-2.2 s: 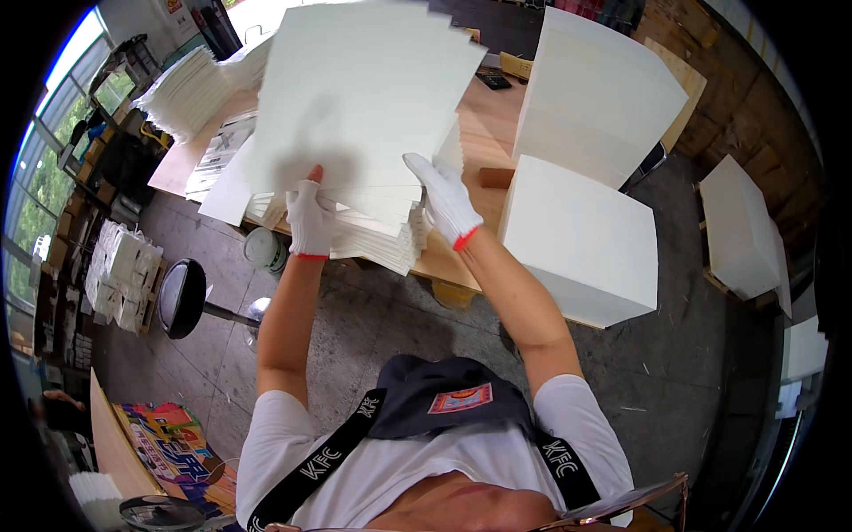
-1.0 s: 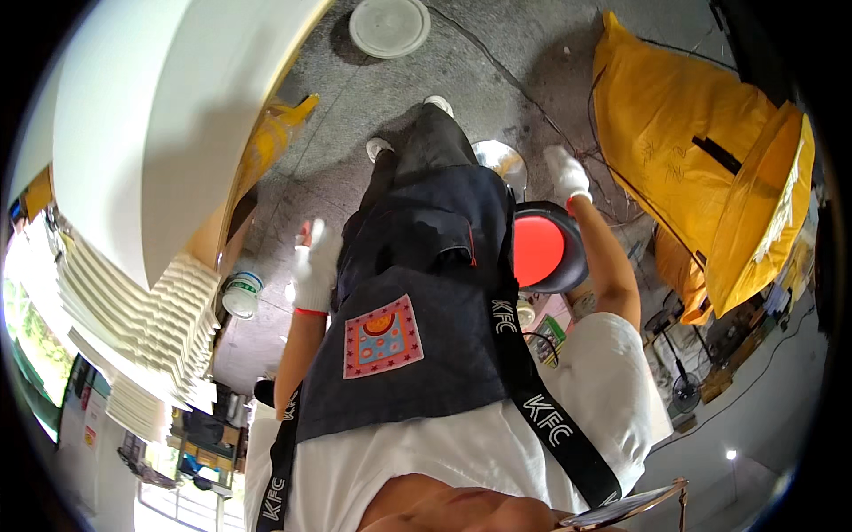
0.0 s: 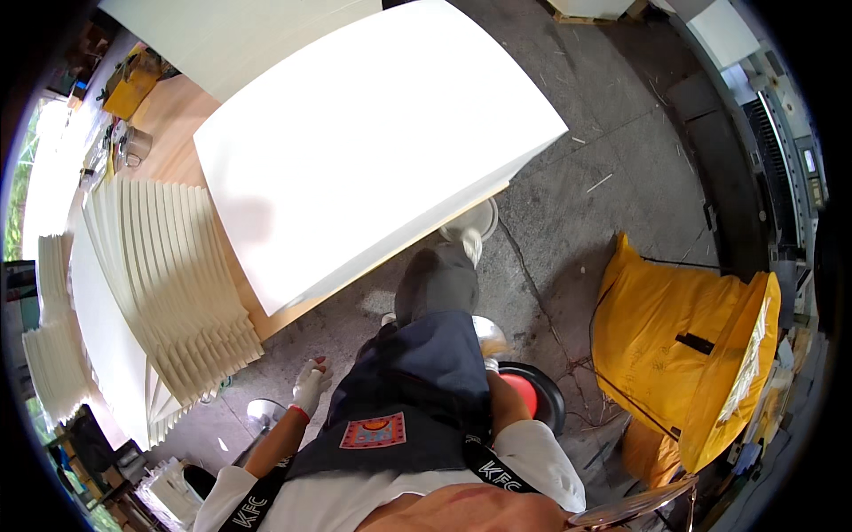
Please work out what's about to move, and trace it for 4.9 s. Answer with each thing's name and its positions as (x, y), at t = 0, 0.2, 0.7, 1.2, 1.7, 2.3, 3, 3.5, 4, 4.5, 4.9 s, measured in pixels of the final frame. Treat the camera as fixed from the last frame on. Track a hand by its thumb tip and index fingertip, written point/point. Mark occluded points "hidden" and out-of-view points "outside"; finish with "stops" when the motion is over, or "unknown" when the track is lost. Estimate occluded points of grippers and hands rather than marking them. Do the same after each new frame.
thick stack of white paper: (373, 160) (373, 160) (373, 160) (373, 160) (373, 160) (373, 160) (373, 160) (373, 160) (373, 160) (376, 151) (379, 141)
left hand: (319, 368)/(323, 358) (336, 363)/(340, 352) (370, 348)/(375, 348) (359, 332)/(350, 331) (411, 396)/(409, 395) (293, 268)/(270, 245) outside outside (666, 509)/(672, 491) (257, 255)/(267, 225) (264, 242)/(276, 217)
right hand: (476, 364)/(484, 358) (480, 344)/(487, 341) (504, 298)/(510, 299) (533, 271)/(538, 269) (539, 325)/(550, 323) (559, 251)/(560, 254) (555, 130)/(561, 98) (549, 151)/(555, 132) (540, 163)/(539, 155) (533, 113)/(505, 106) (530, 113)/(502, 111)

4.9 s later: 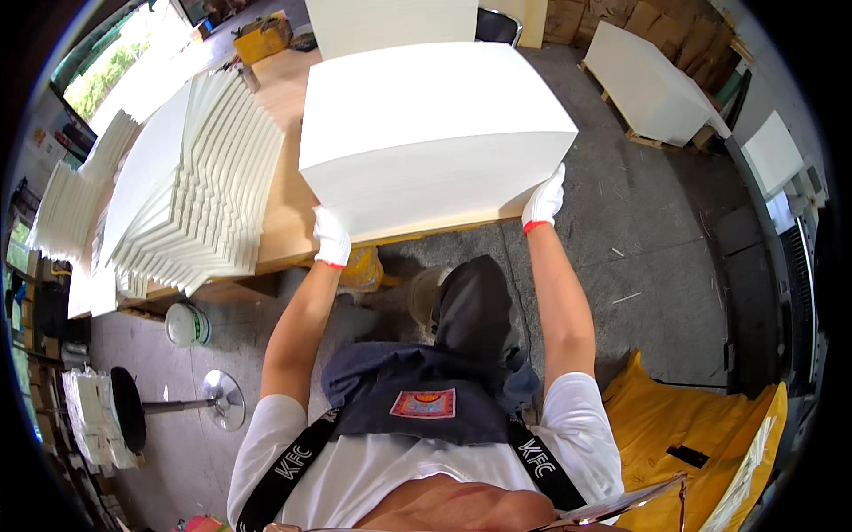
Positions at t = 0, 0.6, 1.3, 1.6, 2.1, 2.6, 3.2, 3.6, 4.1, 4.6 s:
thick stack of white paper: (433, 142) (458, 145) stops
left hand: (308, 193)/(327, 185) (406, 157)/(417, 125) (518, 113)/(521, 98) (529, 118)/(536, 101) (527, 106)/(537, 83) (525, 115)/(530, 101) (527, 121)/(526, 107) (527, 113)/(531, 106) (526, 120)/(553, 104) (522, 107)/(534, 95)
right hand: (563, 162)/(542, 164) (599, 129)/(584, 140) (564, 78)/(561, 111) (579, 88)/(566, 109) (576, 88)/(563, 110) (576, 90)/(564, 112) (572, 91)/(565, 115) (570, 93)/(564, 116) (581, 102)/(583, 124) (555, 106)/(568, 114)

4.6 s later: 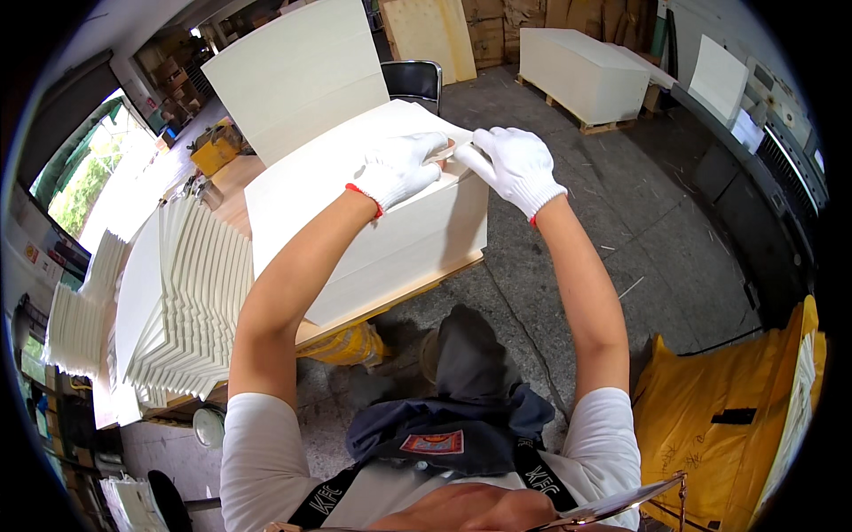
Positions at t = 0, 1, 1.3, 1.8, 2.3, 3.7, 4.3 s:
right hand: (461, 150)/(482, 150) (475, 132)/(477, 151) stops

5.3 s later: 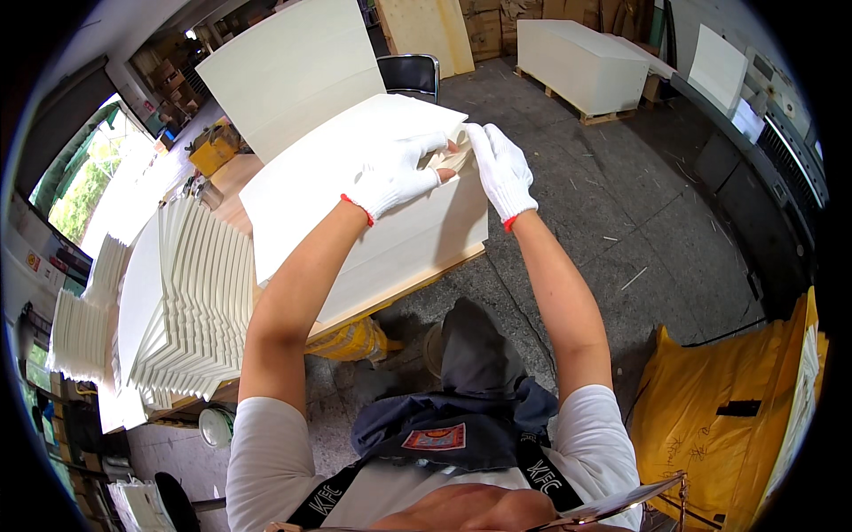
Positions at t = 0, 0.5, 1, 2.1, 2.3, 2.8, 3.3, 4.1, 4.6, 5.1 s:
left hand: (447, 173)/(449, 154) (439, 158)/(452, 142) (439, 164)/(447, 153) (439, 159)/(446, 147) (439, 164)/(447, 149) (442, 170)/(445, 149) (445, 172)/(449, 153) (438, 167)/(445, 150) (447, 172)/(452, 154) (440, 169)/(454, 155)
right hand: (475, 129)/(477, 142) (477, 158)/(499, 164) (475, 129)/(479, 155) (463, 145)/(480, 146) (470, 130)/(474, 151) (476, 131)/(478, 149) (476, 133)/(477, 146) (476, 131)/(477, 148) (476, 132)/(479, 151) (482, 129)/(484, 154)

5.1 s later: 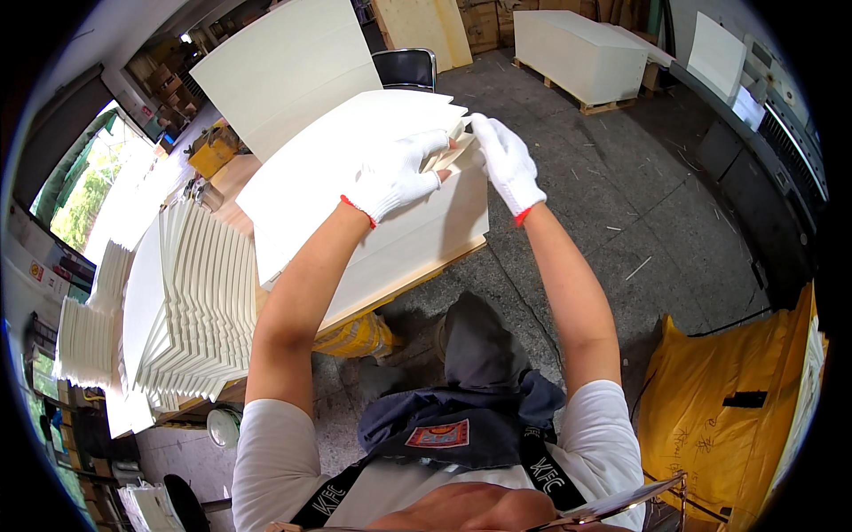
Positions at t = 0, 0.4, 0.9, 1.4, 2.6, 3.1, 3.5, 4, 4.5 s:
fanned bunch of white paper sheets: (338, 158) (335, 159) (336, 159) (330, 170) (133, 241) (144, 282) stops
left hand: (437, 162)/(451, 148) (437, 162)/(451, 147) (442, 163)/(458, 138) (378, 265)/(381, 251) (141, 364)/(136, 343) (135, 329)/(138, 319) (137, 328)/(136, 321) (238, 376)/(219, 334) (428, 200)/(417, 157)
right hand: (478, 121)/(482, 146) (466, 140)/(481, 143) (485, 125)/(492, 131) (381, 163)/(377, 167) (172, 233)/(180, 227) (155, 273)/(163, 276) (149, 270)/(162, 269) (336, 352)/(343, 361) (494, 138)/(500, 155)

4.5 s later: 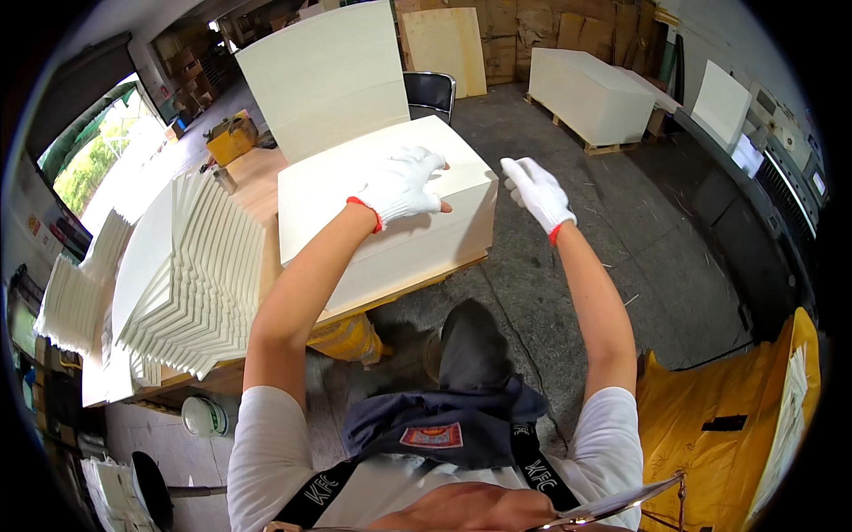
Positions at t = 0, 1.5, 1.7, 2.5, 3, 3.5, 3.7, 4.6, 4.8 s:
left hand: (443, 207)/(437, 169) (453, 180)/(458, 159) (458, 184)/(459, 167) (454, 183)/(457, 165) (446, 168)/(454, 169) (459, 185)/(459, 167) stops
right hand: (506, 160)/(508, 177) (484, 143)/(487, 160) (486, 144)/(489, 159) (486, 144)/(489, 161) (477, 164)/(494, 170) (487, 150)/(487, 174) (486, 150)/(486, 172) (478, 151)/(488, 171) (487, 147)/(484, 164)

